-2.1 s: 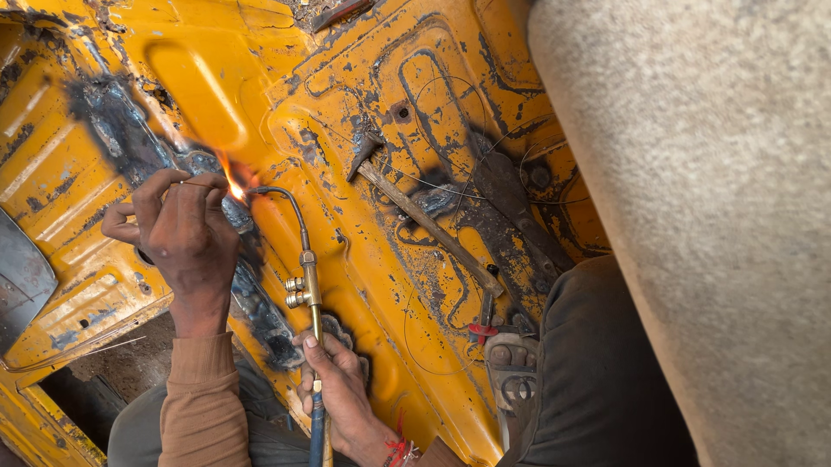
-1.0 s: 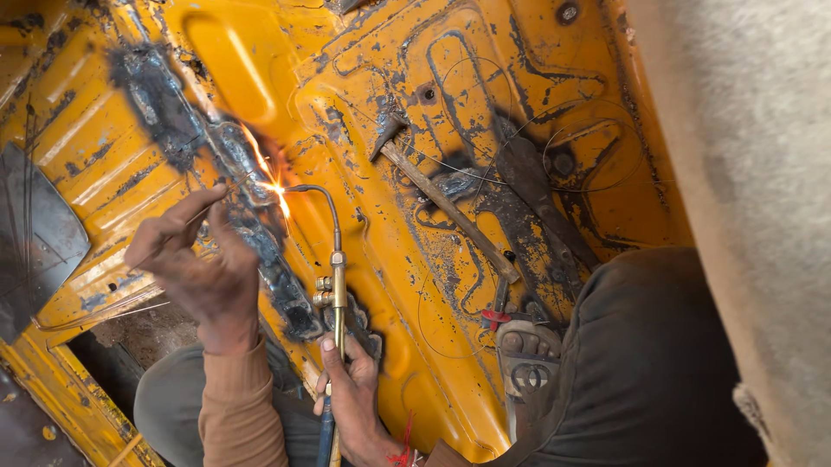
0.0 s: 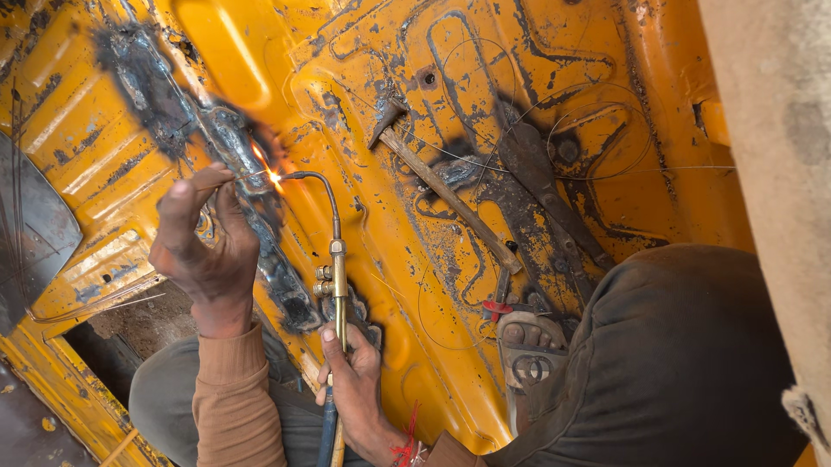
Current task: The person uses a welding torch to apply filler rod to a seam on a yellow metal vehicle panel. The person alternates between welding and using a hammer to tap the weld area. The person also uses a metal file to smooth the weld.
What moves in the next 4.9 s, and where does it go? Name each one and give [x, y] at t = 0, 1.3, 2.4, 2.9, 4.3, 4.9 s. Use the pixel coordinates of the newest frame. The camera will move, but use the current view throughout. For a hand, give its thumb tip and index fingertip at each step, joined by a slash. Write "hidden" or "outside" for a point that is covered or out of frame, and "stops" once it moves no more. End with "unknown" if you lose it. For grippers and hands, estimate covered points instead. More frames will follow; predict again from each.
left hand: [229, 179]/[179, 184] [245, 184]/[233, 179] [239, 186]/[227, 191] [239, 183]/[230, 180] [237, 182]/[232, 180] [246, 182]/[234, 183]

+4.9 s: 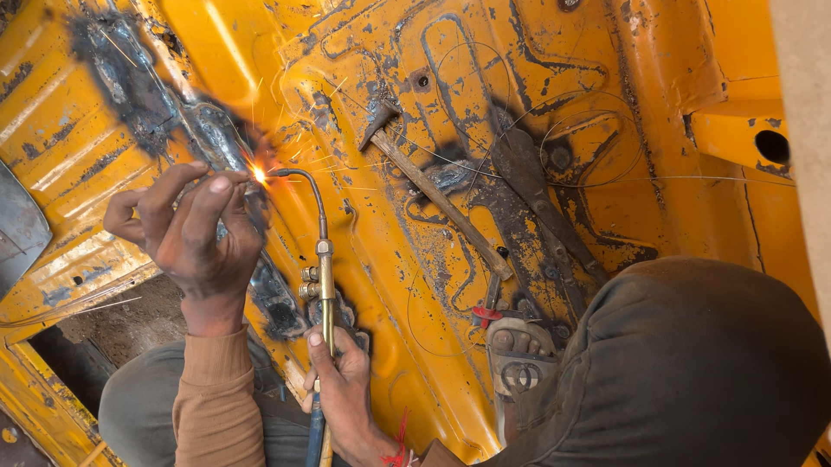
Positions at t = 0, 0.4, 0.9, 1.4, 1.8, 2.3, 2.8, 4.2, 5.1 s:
left hand: [235, 181]/[223, 182] [232, 181]/[226, 183] [230, 181]/[231, 179] [229, 180]/[235, 177] [226, 178]/[235, 179] [229, 178]/[234, 176] [229, 177]/[237, 176] [237, 177]/[234, 171] [236, 177]/[241, 172]

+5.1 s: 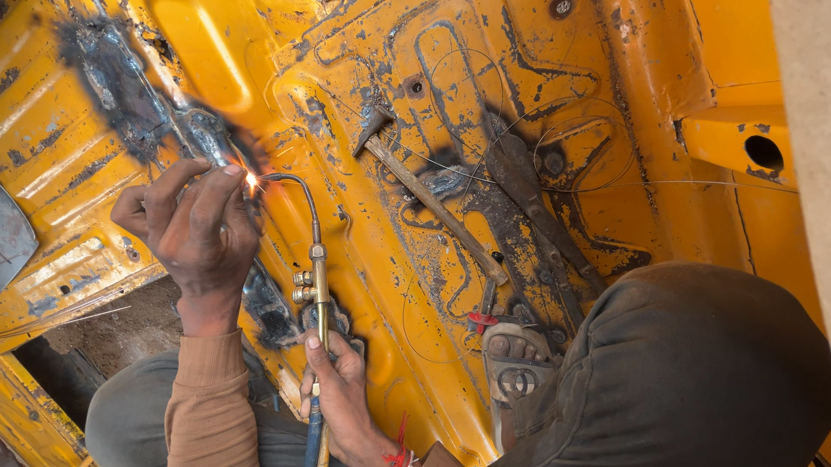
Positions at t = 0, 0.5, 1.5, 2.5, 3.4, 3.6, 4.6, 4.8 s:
brass gas welding torch: [319, 278] [321, 277] [321, 276] [325, 274] [327, 244] [280, 267] [64, 374] [14, 385]
thin metal filler rod: hidden hidden hidden hidden [139, 266] [111, 304] hidden hidden
left hand: [231, 182]/[236, 178] [227, 183]/[235, 179] [232, 184]/[237, 177] [231, 180]/[243, 179] [177, 285]/[174, 317] [185, 336]/[169, 346] outside/[143, 422] outside/[133, 411]
right hand: [311, 336]/[300, 348] [313, 334]/[300, 345] [315, 335]/[301, 344] [318, 335]/[304, 340] [314, 327]/[298, 324] [277, 364]/[261, 351] [171, 451]/[166, 461] [213, 391]/[220, 377]

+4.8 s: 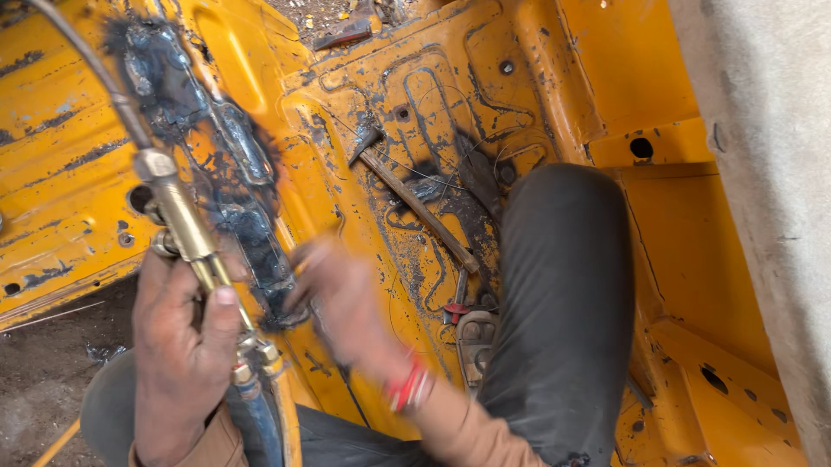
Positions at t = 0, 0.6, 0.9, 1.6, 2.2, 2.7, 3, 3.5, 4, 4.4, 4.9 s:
brass gas welding torch: [183, 215] [171, 193] [186, 187] [200, 178] [194, 186] [191, 189] [182, 187] [176, 199] [161, 203] [223, 218] [314, 214]
wooden-handled hammer: [409, 198] [394, 198] [374, 188] [322, 208] [325, 205] [342, 196] [333, 201] [332, 191] [314, 167] [387, 200] [397, 201]
left hand: [233, 285]/[239, 270] [233, 255]/[235, 255] [244, 244]/[245, 248] [254, 239]/[255, 243] [251, 245]/[250, 248] [245, 251]/[245, 245] [242, 253]/[246, 252] [242, 266]/[244, 259] [232, 272]/[243, 266] [268, 272]/[277, 258] [318, 287]/[323, 273]
right hand: [308, 254]/[293, 267] [407, 227]/[413, 209] [385, 208]/[389, 186] [343, 243]/[346, 219] [340, 233]/[346, 204] [352, 232]/[358, 207] [347, 240]/[352, 217] [341, 223]/[347, 198] [330, 206]/[333, 176] [389, 221]/[396, 199] [336, 284]/[313, 297]

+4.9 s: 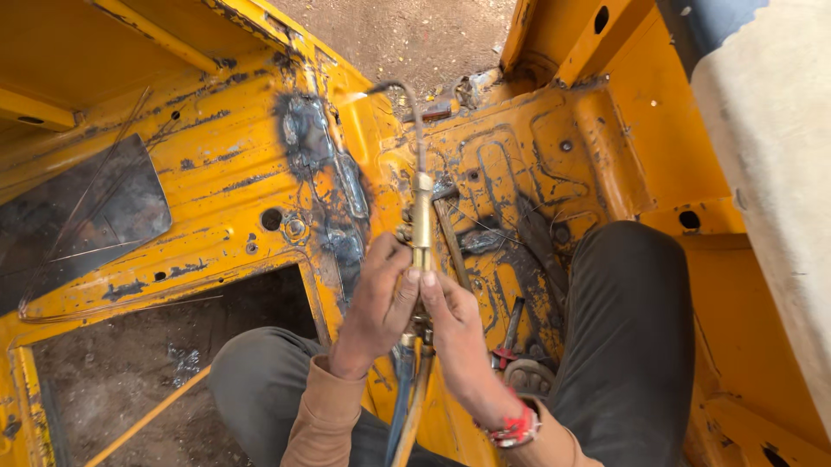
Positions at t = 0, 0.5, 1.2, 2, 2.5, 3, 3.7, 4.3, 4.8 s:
brass gas welding torch: [422, 218] [479, 125] [433, 180] [424, 189] stops
left hand: [422, 269]/[418, 266] [271, 175]/[279, 174] [340, 131]/[344, 124] [350, 134]/[356, 130] stops
right hand: [428, 276]/[402, 287] [484, 170]/[480, 199] [436, 214]/[439, 239] [428, 221]/[433, 247] stops

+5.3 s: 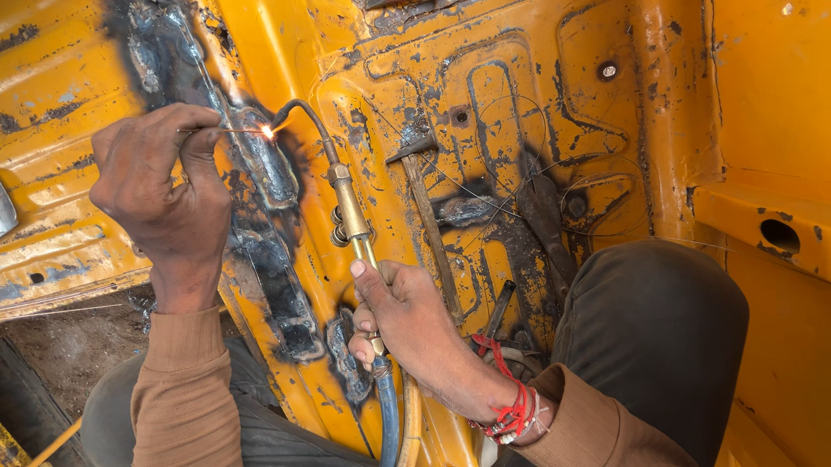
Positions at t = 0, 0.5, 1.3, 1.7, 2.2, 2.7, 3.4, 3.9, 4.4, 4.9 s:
brass gas welding torch: [349, 206] [349, 204] [351, 202] [352, 203] [354, 204] [354, 205] [354, 206] [353, 207] [396, 192] [382, 212]
thin metal filler rod: [240, 130] [243, 130] [248, 128] [252, 128] [252, 128] [259, 130] [261, 131] [261, 132] [227, 113] outside
left hand: [207, 128]/[213, 126] [209, 131]/[214, 129] [215, 134]/[224, 131] [219, 131]/[229, 128] [221, 139]/[229, 127] [230, 135]/[240, 131] [230, 137]/[243, 132] [231, 141]/[243, 130] [181, 128]/[193, 129] [117, 223]/[142, 219]
right hand: [355, 263]/[361, 304] [355, 259]/[361, 302] [358, 257]/[361, 300] [358, 258]/[360, 301] [359, 258]/[360, 299] [360, 258]/[361, 300] [361, 260]/[362, 301] [360, 262]/[359, 303] [389, 248]/[391, 292] [371, 298]/[367, 338]

